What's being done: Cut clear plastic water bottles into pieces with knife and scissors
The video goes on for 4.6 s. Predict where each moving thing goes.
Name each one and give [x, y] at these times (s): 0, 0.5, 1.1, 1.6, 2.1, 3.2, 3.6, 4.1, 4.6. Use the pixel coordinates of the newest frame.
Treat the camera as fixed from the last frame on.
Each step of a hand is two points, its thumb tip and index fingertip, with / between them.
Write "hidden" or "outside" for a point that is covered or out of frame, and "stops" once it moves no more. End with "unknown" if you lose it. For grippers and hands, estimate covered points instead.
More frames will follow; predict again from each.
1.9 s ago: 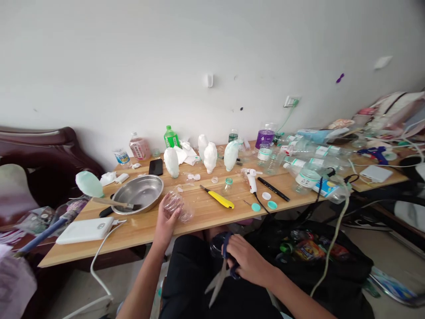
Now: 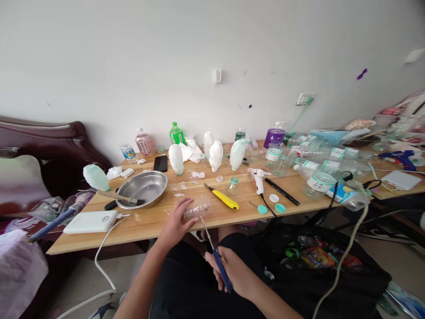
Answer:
clear plastic bottle body: [197, 210] [197, 210] [197, 210] [197, 210] [197, 212] [197, 209] [199, 210] [200, 210] [182, 200]
blue-handled scissors: [215, 254] [213, 249] [214, 245] [214, 248] [212, 249] [213, 247] [214, 250] [217, 247] [212, 210]
left hand: [194, 217]/[194, 201] [195, 219]/[191, 203] [194, 219]/[194, 202] [195, 217]/[195, 204] [196, 221]/[193, 204] [196, 217]/[196, 205] [197, 220]/[195, 204] [196, 219]/[194, 204] [181, 207]/[178, 196]
right hand: [206, 253]/[215, 265] [205, 248]/[211, 264] [206, 244]/[214, 260] [205, 249]/[214, 266] [203, 248]/[213, 263] [209, 244]/[216, 266] [208, 245]/[216, 265] [213, 241]/[221, 261] [222, 213]/[225, 213]

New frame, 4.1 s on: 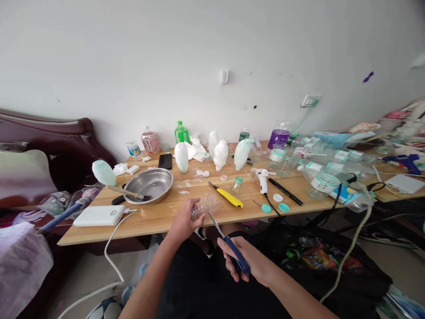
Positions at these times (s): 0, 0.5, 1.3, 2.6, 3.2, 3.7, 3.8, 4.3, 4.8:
clear plastic bottle body: [205, 206] [188, 196] [195, 202] [196, 210] stops
blue-handled scissors: [225, 239] [219, 206] stops
yellow utility knife: [228, 196] [228, 196] [218, 194] [211, 216] [211, 216] [215, 222] [216, 222] [214, 221] [213, 227]
left hand: [201, 215]/[199, 201] [187, 203]/[183, 192] [196, 207]/[194, 193] [198, 216]/[194, 201] [198, 214]/[194, 201] [199, 216]/[195, 200] stops
right hand: [219, 236]/[226, 255] [227, 210]/[229, 211] [231, 196]/[225, 195] [220, 235]/[210, 215] [220, 234]/[209, 213] [216, 232]/[207, 213] [217, 231]/[208, 212] [218, 232]/[207, 212] [220, 238]/[207, 218]

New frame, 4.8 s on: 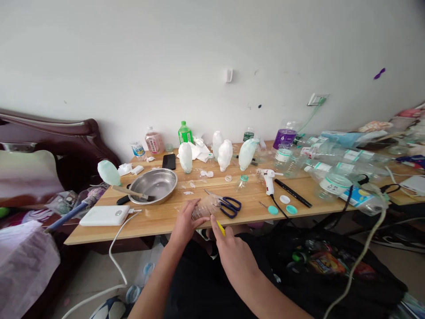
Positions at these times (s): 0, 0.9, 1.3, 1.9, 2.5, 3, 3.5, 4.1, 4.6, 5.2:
clear plastic bottle body: [204, 210] [203, 202] [204, 202] [206, 201] [205, 199] [205, 199] [204, 199] [208, 198] [203, 200] [194, 210]
yellow utility knife: [220, 228] [221, 221] [215, 211] [214, 212] [217, 214] [218, 213] [222, 225] [221, 218] [222, 222] [219, 221]
left hand: [207, 217]/[201, 199] [206, 207]/[202, 194] [205, 207]/[203, 194] [200, 198]/[203, 192] [206, 203]/[202, 192] [207, 202]/[202, 193] [204, 197]/[203, 192] [210, 201]/[205, 190] [209, 194]/[207, 193] [205, 198]/[194, 211]
right hand: [227, 239]/[213, 217] [227, 231]/[218, 214] [224, 225]/[217, 210] [223, 228]/[216, 212] [226, 229]/[217, 212] [225, 228]/[218, 212] [221, 234]/[215, 214] [226, 229]/[220, 211] [221, 230]/[216, 211] [224, 230]/[212, 213]

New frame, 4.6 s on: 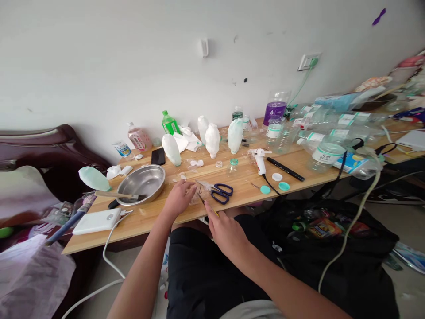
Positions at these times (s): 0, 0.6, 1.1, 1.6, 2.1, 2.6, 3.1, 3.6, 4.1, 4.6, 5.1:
clear plastic bottle body: [192, 192] [182, 205] [189, 189] [191, 185] [189, 184] [180, 188] [182, 188] [184, 191] [187, 193] [189, 193] [181, 188]
blue-handled scissors: [218, 191] [218, 191] [218, 191] [218, 191] [218, 191] [209, 189] [219, 195] [222, 215] [219, 230] [233, 236] [233, 225]
yellow utility knife: [212, 212] [208, 211] [209, 205] [214, 205] [231, 181] stops
left hand: [196, 186]/[196, 185] [192, 191]/[182, 206] [185, 180]/[188, 189] [188, 184]/[191, 178] [193, 193]/[186, 176] [182, 193]/[176, 181] [181, 191]/[174, 180] [186, 198]/[181, 185] [188, 199]/[181, 184] [188, 203]/[182, 187] [177, 192]/[172, 184]
right hand: [212, 219]/[206, 202] [214, 220]/[202, 204] [216, 218]/[210, 200] [221, 214]/[215, 199] [232, 187]/[235, 186] [216, 192]/[215, 190] [224, 199]/[224, 196] [215, 218]/[222, 227] [209, 229]/[220, 235] [218, 239]/[231, 243] [221, 231]/[224, 241]

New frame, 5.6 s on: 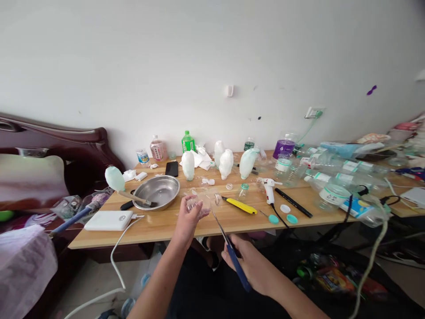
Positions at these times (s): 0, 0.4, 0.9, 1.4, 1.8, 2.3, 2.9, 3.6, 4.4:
clear plastic bottle body: [203, 202] [209, 205] [212, 207] [210, 202] [203, 204] [199, 208] [203, 211] [205, 210] [211, 215]
blue-handled scissors: [229, 246] [227, 241] [226, 239] [219, 229] [213, 231] [210, 239] [212, 243] [215, 244] [221, 245]
left hand: [202, 202]/[194, 199] [208, 206]/[200, 202] [210, 208]/[202, 205] [208, 200]/[201, 197] [202, 203]/[196, 201] [199, 211]/[192, 205] [199, 210]/[193, 205] [203, 214]/[197, 205] [210, 215]/[203, 206]
right hand: [224, 254]/[228, 257] [222, 248]/[226, 251] [225, 249]/[227, 251] [217, 237]/[219, 240] [212, 240]/[213, 244] [208, 246]/[209, 251] [210, 250]/[211, 257] [211, 250]/[214, 259] [215, 248]/[217, 253]

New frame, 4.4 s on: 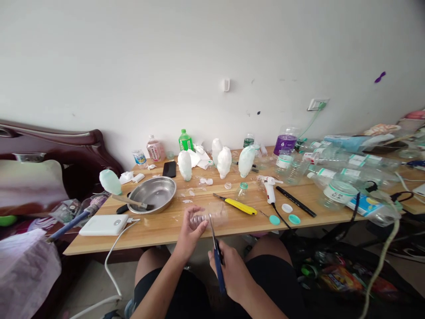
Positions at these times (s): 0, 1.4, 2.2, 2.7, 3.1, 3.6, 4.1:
blue-handled scissors: [216, 250] [223, 256] [227, 249] [226, 252] [228, 258] [230, 260] [236, 265]
left hand: [204, 219]/[198, 209] [209, 222]/[204, 213] [212, 233]/[204, 216] [209, 229]/[198, 211] [207, 227]/[201, 216] [212, 231]/[206, 216] [206, 227]/[199, 212]
right hand: [211, 253]/[213, 258] [216, 256]/[221, 263] [222, 252]/[228, 261] [222, 258]/[228, 264] [223, 262]/[227, 265] [226, 263]/[233, 272] [228, 267]/[232, 267]

